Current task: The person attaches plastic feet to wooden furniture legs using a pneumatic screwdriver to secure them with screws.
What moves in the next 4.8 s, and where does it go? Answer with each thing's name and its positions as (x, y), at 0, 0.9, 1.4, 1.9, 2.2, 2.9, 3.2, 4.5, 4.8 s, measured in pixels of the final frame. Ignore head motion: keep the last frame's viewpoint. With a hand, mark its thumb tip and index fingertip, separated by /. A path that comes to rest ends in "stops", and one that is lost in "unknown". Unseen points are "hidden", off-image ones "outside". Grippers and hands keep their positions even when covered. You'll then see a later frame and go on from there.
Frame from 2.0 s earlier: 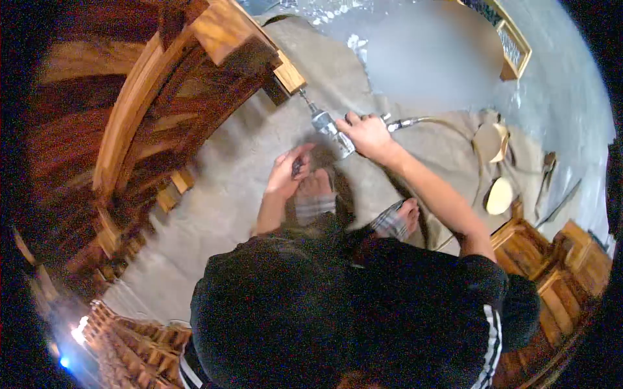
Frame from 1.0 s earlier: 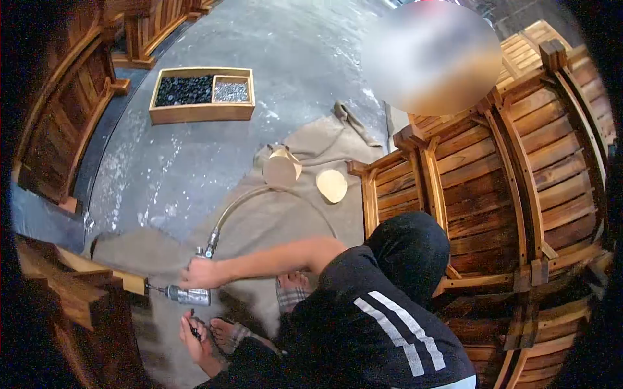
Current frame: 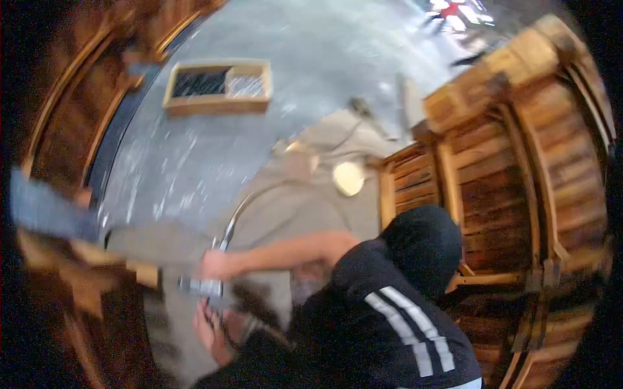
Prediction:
silver pneumatic screwdriver: (201, 287) (202, 285) (208, 313) (197, 329) (203, 339) (209, 311) (207, 308) (211, 312) (209, 315)
handful of black plastic feet: (209, 320) (201, 323) (167, 316) (163, 318) (160, 319) (153, 322) (145, 318) stops
left hand: (197, 306)/(205, 301) (187, 311)/(196, 305) (148, 302)/(159, 297) (127, 317)/(140, 317) (117, 330)/(129, 322) (138, 309)/(142, 296) (131, 309)/(135, 291) (131, 307)/(144, 298) (129, 306)/(139, 293)
right hand: (209, 276)/(204, 273) (208, 273)/(199, 272) (221, 301)/(205, 296) (227, 328)/(192, 314) (217, 332)/(197, 322) (223, 318)/(204, 303) (219, 314)/(206, 300) (233, 318)/(207, 302) (232, 322)/(205, 303)

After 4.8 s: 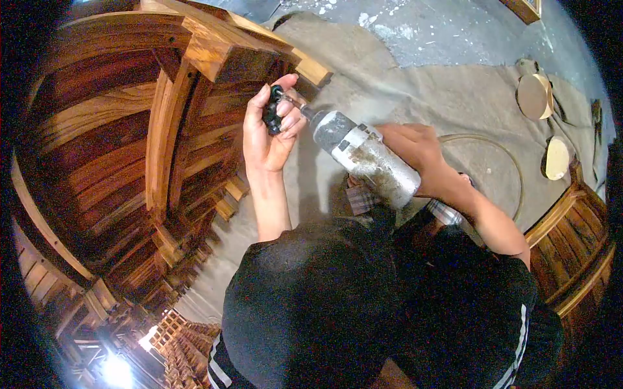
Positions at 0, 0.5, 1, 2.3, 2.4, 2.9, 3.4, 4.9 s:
silver pneumatic screwdriver: (362, 156) (361, 154) (349, 141) (342, 134) (341, 134) (340, 133) (349, 137) (364, 161)
handful of black plastic feet: (273, 111) (278, 114) (269, 109) (284, 149) (286, 149) (307, 154) (293, 145) (280, 132)
left hand: (263, 85)/(291, 79) (267, 85)/(293, 87) (259, 78)/(284, 65) (280, 131)/(294, 108) (285, 131)/(299, 113) (306, 129)/(313, 135) (283, 122)/(297, 124) (256, 85)/(284, 79)
right hand: (379, 183)/(371, 140) (379, 181)/(373, 144) (370, 153)/(360, 119) (357, 147)/(351, 117) (358, 147)/(351, 116) (356, 144)/(347, 117) (367, 150)/(357, 120) (383, 154)/(370, 134)

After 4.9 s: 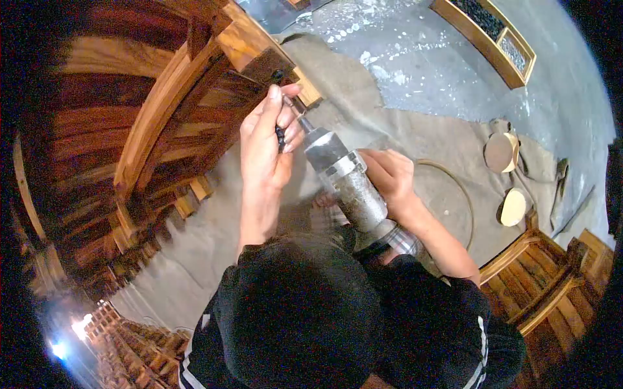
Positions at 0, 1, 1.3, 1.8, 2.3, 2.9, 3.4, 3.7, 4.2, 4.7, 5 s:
silver pneumatic screwdriver: (345, 181) (355, 180) (352, 183) (348, 186) (352, 183) (398, 137) (378, 151) (361, 175) (358, 177) (363, 177) (360, 182)
handful of black plastic feet: (280, 137) (264, 128) (259, 127) (258, 128) (267, 137) (269, 133) (270, 128) (271, 126) (270, 128) (267, 132) (259, 130)
left hand: (274, 89)/(297, 92) (262, 103)/(283, 94) (253, 100)/(278, 95) (252, 101)/(275, 97) (263, 110)/(275, 119) (349, 120)/(341, 130) (343, 117)/(345, 124) (265, 94)/(284, 98) (266, 90)/(288, 96) (264, 101)/(290, 89) (253, 99)/(275, 91)
right hand: (362, 177)/(356, 158) (358, 176)/(364, 170) (356, 188)/(356, 169) (351, 195)/(351, 172) (357, 191)/(358, 169) (391, 149)/(398, 134) (378, 162)/(385, 146) (365, 183)/(370, 163) (361, 187)/(368, 165) (362, 178)/(372, 160) (361, 187)/(367, 167)

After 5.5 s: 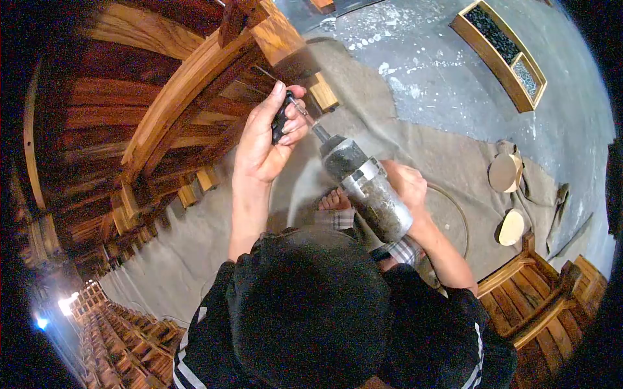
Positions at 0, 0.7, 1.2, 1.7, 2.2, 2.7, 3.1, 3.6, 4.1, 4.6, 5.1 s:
silver pneumatic screwdriver: (366, 188) (366, 182) (361, 167) (362, 164) (365, 161) (356, 159) (356, 160) (350, 157) (343, 154) (342, 158) (388, 162)
handful of black plastic feet: (280, 121) (289, 124) (286, 118) (285, 122) (292, 180) (296, 182) (295, 186) (294, 188) (297, 183) (271, 178) (203, 168)
black plastic foot: hidden hidden (303, 76) (302, 75) (307, 71) (306, 69) (306, 68) (298, 66) (291, 68) hidden hidden
left hand: (277, 86)/(300, 92) (297, 84)/(315, 94) (293, 73)/(320, 69) (292, 76)/(319, 72) (298, 158)/(311, 158) (300, 160)/(313, 162) (302, 164)/(315, 166) (300, 159)/(316, 164) (296, 154)/(307, 156) (290, 131)/(297, 134) (190, 36)/(232, 44)
right hand: (367, 196)/(373, 172) (364, 191)/(373, 168) (359, 180)/(368, 153) (359, 174)/(370, 149) (356, 175)/(364, 151) (353, 166)/(360, 152) (352, 170)/(357, 154) (346, 168)/(351, 151) (338, 178)/(346, 156) (351, 203)/(356, 159) (356, 216)/(367, 163)

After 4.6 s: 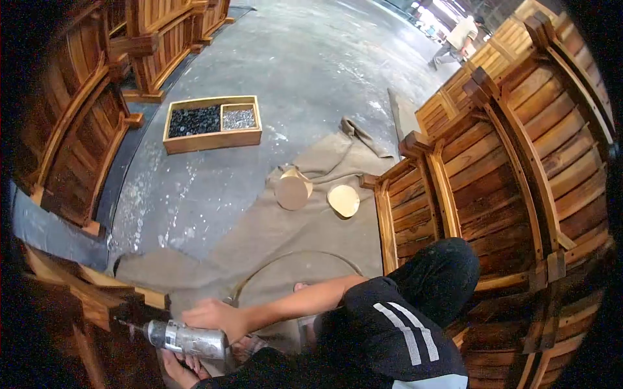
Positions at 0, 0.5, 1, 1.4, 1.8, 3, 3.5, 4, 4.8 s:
silver pneumatic screwdriver: (185, 339) (183, 332) (143, 350) (158, 293) (169, 284) (146, 341) (148, 342) (145, 340) (131, 351)
handful of black plastic feet: (175, 384) outside hidden outside outside hidden hidden hidden hidden
left hand: (160, 348)/(167, 343) (80, 357)/(92, 350) unknown
right hand: (216, 353)/(192, 331) (209, 365)/(180, 341) (164, 382)/(130, 357) (167, 322)/(141, 297) (166, 308)/(162, 297) (177, 370)/(155, 364) (187, 377)/(160, 374) (167, 364)/(143, 358) outside/(119, 355)

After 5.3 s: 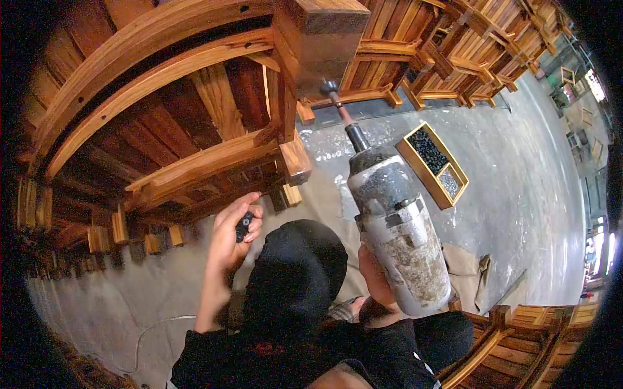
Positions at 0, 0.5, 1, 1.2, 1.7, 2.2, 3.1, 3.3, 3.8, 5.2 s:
silver pneumatic screwdriver: (399, 226) (388, 217) (385, 215) (387, 213) (380, 214) (381, 209) (357, 236) (349, 230) (359, 229) (360, 240)
handful of black plastic feet: (243, 226) (250, 237) (242, 233) (237, 232) (235, 232) (231, 235) (277, 182) (283, 186) (232, 245) (273, 143)
small silver screw: hidden hidden hidden hidden hidden hidden (303, 135) (312, 127) (301, 95) (284, 103)
left hand: (246, 204)/(257, 195) (251, 214)/(258, 214) (245, 212)/(253, 211) (240, 209)/(248, 209) (238, 200)/(251, 201) (229, 192)/(245, 199) (294, 105)/(318, 136) (298, 107)/(326, 135) (234, 228)/(240, 226) (275, 80)/(310, 114)
right hand: (370, 242)/(391, 217) (359, 239)/(378, 213) (365, 239)/(382, 218) (357, 236)/(374, 213) (345, 240)/(359, 219) (348, 245)/(362, 217) (341, 257)/(353, 230) (331, 243)/(344, 228) (339, 237)/(352, 227) (342, 247)/(354, 238)

